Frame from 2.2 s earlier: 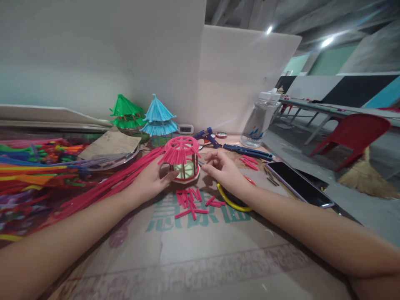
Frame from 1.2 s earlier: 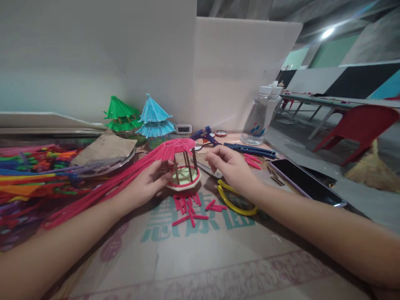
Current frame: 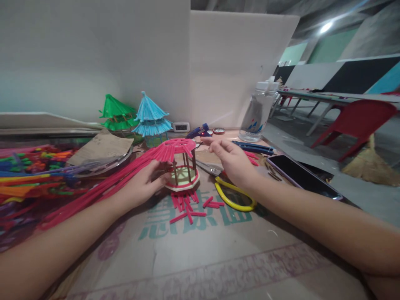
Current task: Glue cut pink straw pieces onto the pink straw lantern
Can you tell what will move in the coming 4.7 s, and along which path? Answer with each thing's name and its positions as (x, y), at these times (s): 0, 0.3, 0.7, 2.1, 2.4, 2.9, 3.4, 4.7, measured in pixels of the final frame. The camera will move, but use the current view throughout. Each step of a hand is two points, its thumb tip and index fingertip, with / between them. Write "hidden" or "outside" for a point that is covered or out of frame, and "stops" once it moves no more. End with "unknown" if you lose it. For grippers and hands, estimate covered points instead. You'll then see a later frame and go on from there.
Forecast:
pink straw lantern: (179, 163) (176, 159) (175, 159) (176, 156) (177, 157) (177, 158) (178, 159) (171, 152)
blue hot glue gun: (199, 132) (199, 132) (199, 132) (199, 132) (199, 132) (199, 132) (199, 132) (232, 140)
left hand: (174, 173)/(173, 168) (171, 169)/(173, 163) (170, 167)/(171, 162) (170, 168)/(169, 156) (171, 170)/(172, 159) (170, 172)/(173, 159) (174, 171)/(172, 159) (168, 167)/(166, 158)
right hand: (208, 142)/(210, 152) (218, 122)/(222, 135) (204, 161)/(198, 153) (235, 131)/(228, 130) (224, 141)/(228, 146) (227, 137)/(227, 142) (224, 141)/(219, 131) (215, 151)/(216, 151)

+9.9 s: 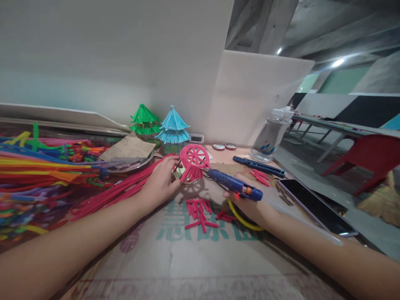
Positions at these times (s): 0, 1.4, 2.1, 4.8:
blue hot glue gun: (234, 184) (230, 187) (247, 166) (215, 148)
left hand: (182, 178)/(183, 167) (184, 174)/(182, 167) (186, 171)/(181, 166) (190, 176)/(186, 169)
right hand: (223, 190)/(235, 194) (221, 194)/(231, 196) (234, 171)/(235, 174) (222, 212)/(222, 220)

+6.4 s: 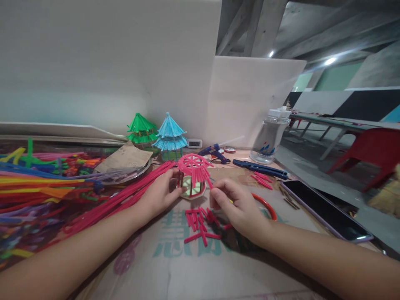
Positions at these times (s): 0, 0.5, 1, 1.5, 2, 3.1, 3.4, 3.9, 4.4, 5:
right hand: (212, 190)/(214, 200) (212, 189)/(217, 199) (210, 190)/(215, 201) (209, 192)/(216, 195) (208, 193)/(199, 177) (207, 194)/(211, 191) (211, 189)/(211, 191) (230, 171)/(231, 179) (216, 183)/(220, 193) (211, 190)/(212, 195)

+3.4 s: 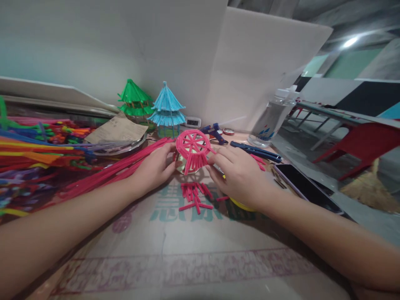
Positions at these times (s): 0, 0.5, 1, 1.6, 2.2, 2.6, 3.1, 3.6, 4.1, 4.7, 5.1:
short pink straw piece: hidden hidden hidden hidden hidden hidden hidden hidden (225, 139) (211, 160) (209, 163)
right hand: (208, 164)/(208, 166) (230, 146)/(230, 154) (214, 159)/(217, 169) (208, 165)/(208, 171) (205, 165)/(200, 154) (202, 169)/(199, 154) (251, 149)/(248, 153) unknown

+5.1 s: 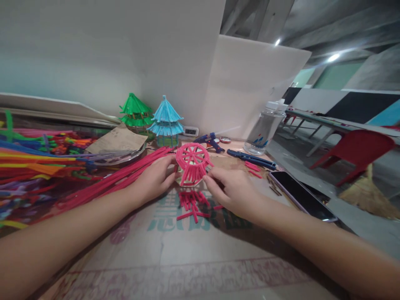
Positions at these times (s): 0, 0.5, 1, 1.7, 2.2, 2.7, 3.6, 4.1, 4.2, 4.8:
short pink straw piece: (202, 171) (202, 170) (203, 171) (203, 171) (197, 165) (196, 164) (200, 164) (200, 164) (199, 163) (196, 161)
short pink straw piece: (206, 172) (205, 170) (205, 170) (205, 171) (200, 165) (199, 163) (203, 163) (203, 163) (202, 162) (198, 161)
left hand: (178, 172)/(182, 165) (179, 172)/(183, 163) (180, 173)/(183, 166) (179, 173)/(182, 165) (178, 170)/(183, 164) (180, 170)/(185, 159) (175, 165)/(177, 155) (184, 183)/(190, 157) (184, 183)/(187, 157) (184, 182)/(190, 164)
right hand: (206, 177)/(215, 190) (203, 178)/(214, 190) (207, 182)/(202, 160) (203, 181)/(194, 164) (205, 178)/(201, 162) (215, 161)/(211, 158) (208, 169)/(204, 172) (206, 169)/(202, 172) (205, 169)/(201, 168) (198, 178)/(193, 172)

